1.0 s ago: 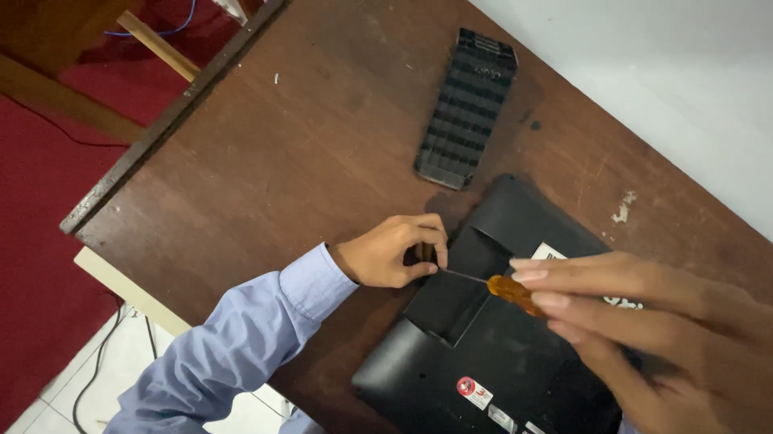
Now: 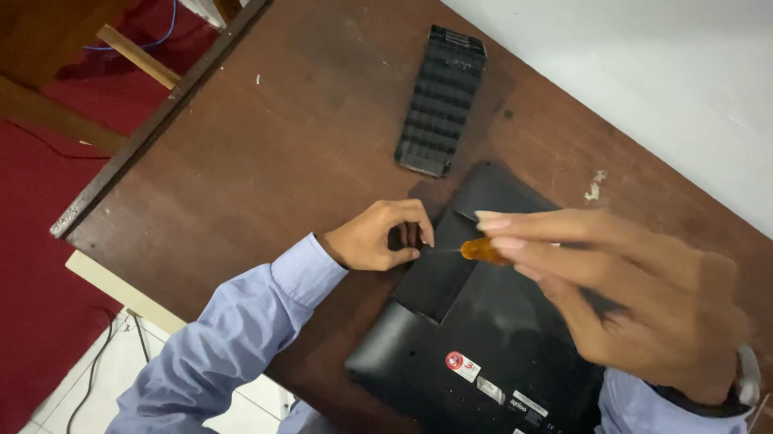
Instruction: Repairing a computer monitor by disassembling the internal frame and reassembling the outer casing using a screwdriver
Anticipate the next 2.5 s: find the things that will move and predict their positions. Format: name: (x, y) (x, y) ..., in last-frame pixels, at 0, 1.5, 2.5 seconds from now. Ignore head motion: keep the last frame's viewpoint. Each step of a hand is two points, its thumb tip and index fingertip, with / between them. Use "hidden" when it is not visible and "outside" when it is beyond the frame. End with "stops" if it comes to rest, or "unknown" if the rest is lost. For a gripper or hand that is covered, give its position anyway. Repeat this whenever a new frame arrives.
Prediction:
orange-handled screwdriver: (476, 250) (500, 276) (498, 256)
left hand: (416, 253)/(428, 246) (503, 303)/(512, 198) (522, 315)/(531, 202)
right hand: (510, 257)/(502, 252) (525, 283)/(498, 265) (553, 263)/(576, 269)

